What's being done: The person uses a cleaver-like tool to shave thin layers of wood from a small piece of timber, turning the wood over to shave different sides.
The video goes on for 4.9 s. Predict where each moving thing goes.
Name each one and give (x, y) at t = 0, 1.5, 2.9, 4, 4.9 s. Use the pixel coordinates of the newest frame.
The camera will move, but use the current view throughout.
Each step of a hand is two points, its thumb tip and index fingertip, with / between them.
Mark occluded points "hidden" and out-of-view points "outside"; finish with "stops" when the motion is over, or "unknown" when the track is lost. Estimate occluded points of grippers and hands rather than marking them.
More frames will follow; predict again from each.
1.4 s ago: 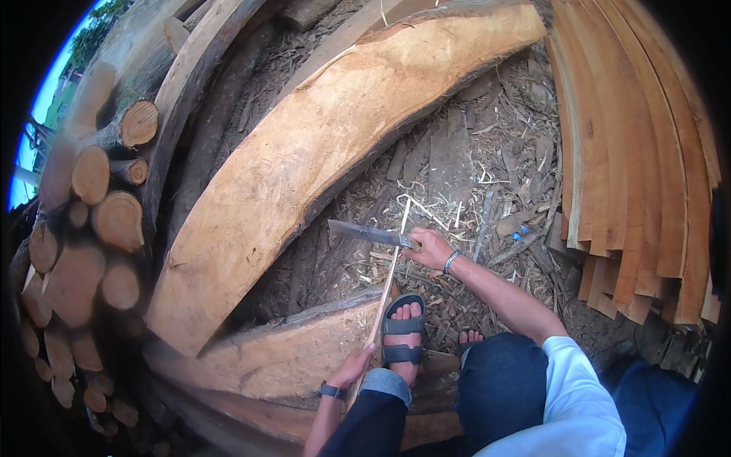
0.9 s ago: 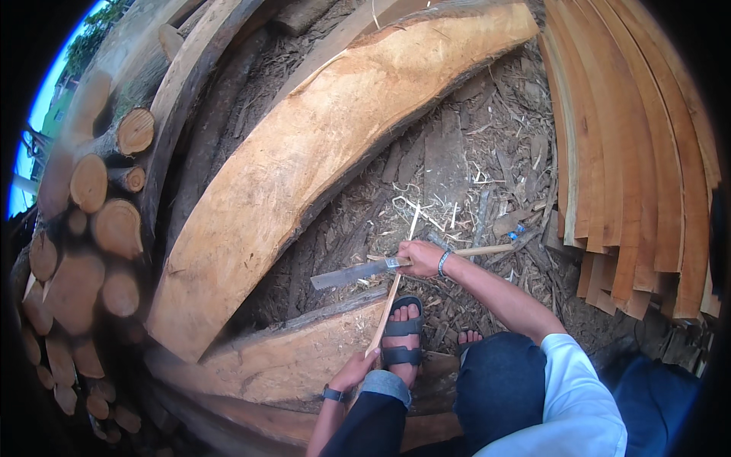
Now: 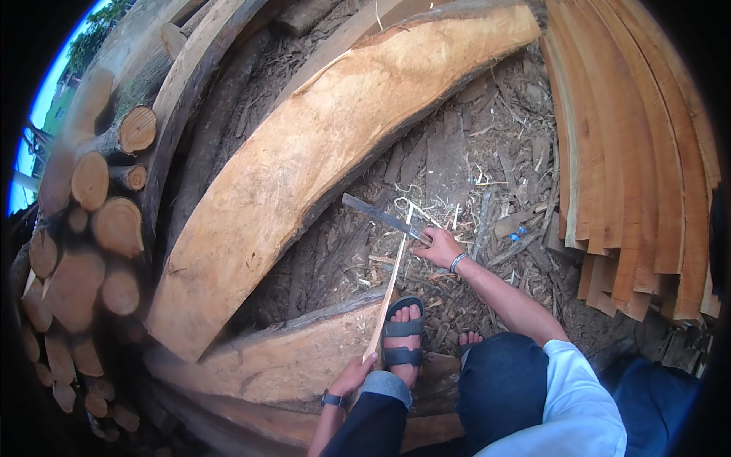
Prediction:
hand saw with long wooden handle: (420, 236) (386, 263) (400, 243) (423, 260) (415, 267)
thin tapered wooden stick: (387, 299) (389, 301) (387, 299) (367, 298) (370, 295)
right hand: (411, 251)/(424, 245) (405, 271)/(406, 260) (399, 256)/(412, 241) (423, 267)/(441, 266) (415, 279)/(435, 277)

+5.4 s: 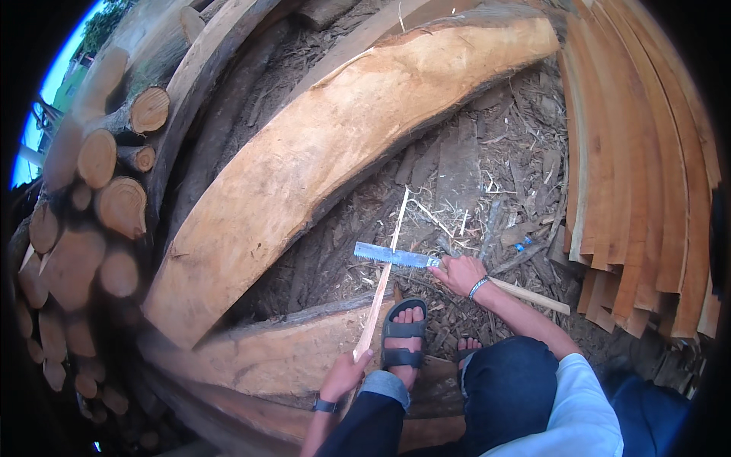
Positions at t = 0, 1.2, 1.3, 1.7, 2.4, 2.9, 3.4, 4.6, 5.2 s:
hand saw with long wooden handle: (431, 262) (442, 261) (444, 262) (447, 264) (439, 239) (432, 241) (431, 239) (432, 233) (435, 221)
thin tapered wooden stick: (379, 295) (384, 293) (385, 292) (386, 286) (398, 290) (399, 292) (400, 292) (384, 296) (396, 298)
left hand: (369, 352)/(362, 369) (371, 356)/(364, 370) (371, 355)/(364, 370) (368, 352)/(362, 367) (378, 354)/(353, 360) (381, 356)/(353, 359) (384, 356)/(358, 361) (371, 363)/(351, 370) (375, 367)/(354, 372)
right hand: (429, 269)/(448, 273) (442, 269)/(460, 273) (441, 270)/(458, 276) (440, 278)/(458, 274) (423, 261)/(432, 253) (427, 253)/(431, 244) (434, 249)/(434, 234) (424, 250)/(428, 247) (421, 240)/(428, 238)

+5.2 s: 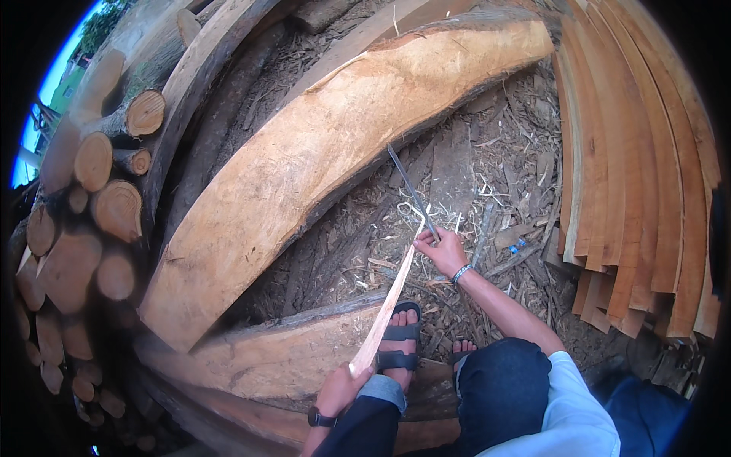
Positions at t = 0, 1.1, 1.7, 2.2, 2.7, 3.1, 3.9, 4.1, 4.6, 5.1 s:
hand saw with long wooden handle: (429, 224) (414, 250) (414, 248) (414, 248) (414, 252) (402, 280) (419, 265) (410, 292) (414, 287) (429, 261)
thin tapered wooden stick: (391, 300) (376, 299) (385, 297) (387, 297) (374, 299) (365, 299) (355, 300) (357, 292) (360, 301) (369, 301)
left hand: (370, 369)/(349, 374) (364, 367)/(338, 372) (384, 352)/(366, 343) (410, 328)/(412, 312) (360, 366)/(340, 364) (357, 362)/(341, 371) (349, 363)/(347, 377) (349, 365)/(348, 378) (351, 367)/(350, 380) (355, 369)/(352, 385)
right hand: (416, 243)/(422, 241) (409, 267)/(413, 263) (407, 267)/(410, 266) (411, 266)/(413, 266) (408, 266)/(413, 265) (401, 289)/(416, 280) (415, 282)/(432, 276) (416, 285)/(435, 279) (419, 283)/(437, 281) (426, 278)/(441, 277)

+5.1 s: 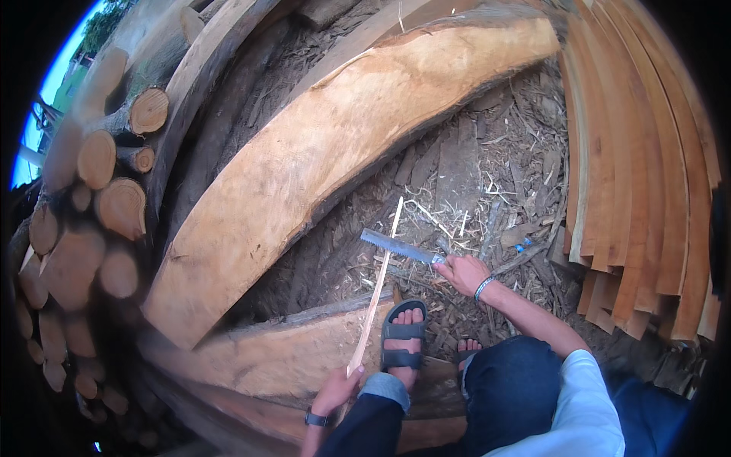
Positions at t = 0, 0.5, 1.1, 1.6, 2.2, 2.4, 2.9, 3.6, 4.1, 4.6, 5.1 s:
hand saw with long wooden handle: (435, 259) (442, 255) (446, 252) (454, 248) (472, 188) (446, 170) (410, 195) (418, 178) (406, 186) (478, 193) (502, 286)
thin tapered wooden stick: (375, 299) (378, 300) (381, 299) (383, 280) (369, 249) (345, 262) (348, 256) (394, 239) (373, 219) (380, 246) (408, 281)
left hand: (360, 367)/(357, 384) (361, 369)/(356, 385) (361, 369)/(357, 384) (363, 362)/(358, 374) (357, 349)/(351, 353) (340, 361)/(329, 354) (337, 366)/(309, 360) (365, 329)/(346, 323) (375, 258)/(366, 255) (383, 269)/(376, 284) (413, 304)/(396, 308)
right hand: (432, 276)/(446, 276) (438, 270)/(454, 271) (443, 266)/(459, 272) (452, 256)/(471, 258) (468, 207)/(488, 214) (453, 195)/(476, 206) (374, 231)/(387, 221) (389, 205)/(399, 209) (376, 215)/(390, 218) (460, 222)/(470, 227) (471, 303)/(472, 293)

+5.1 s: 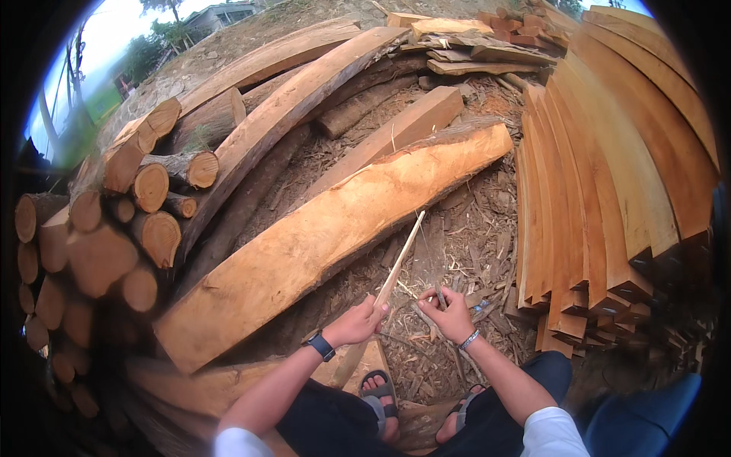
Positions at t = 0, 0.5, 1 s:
hand saw with long wooden handle: (440, 294) (437, 285) (426, 276)
thin tapered wooden stick: (385, 294) (409, 300) (394, 293)
left hand: (387, 304)/(378, 314) (411, 310)/(404, 320) (398, 298)/(392, 315)
right hand: (421, 304)/(423, 300) (421, 297)/(426, 295) (408, 286)/(411, 284)

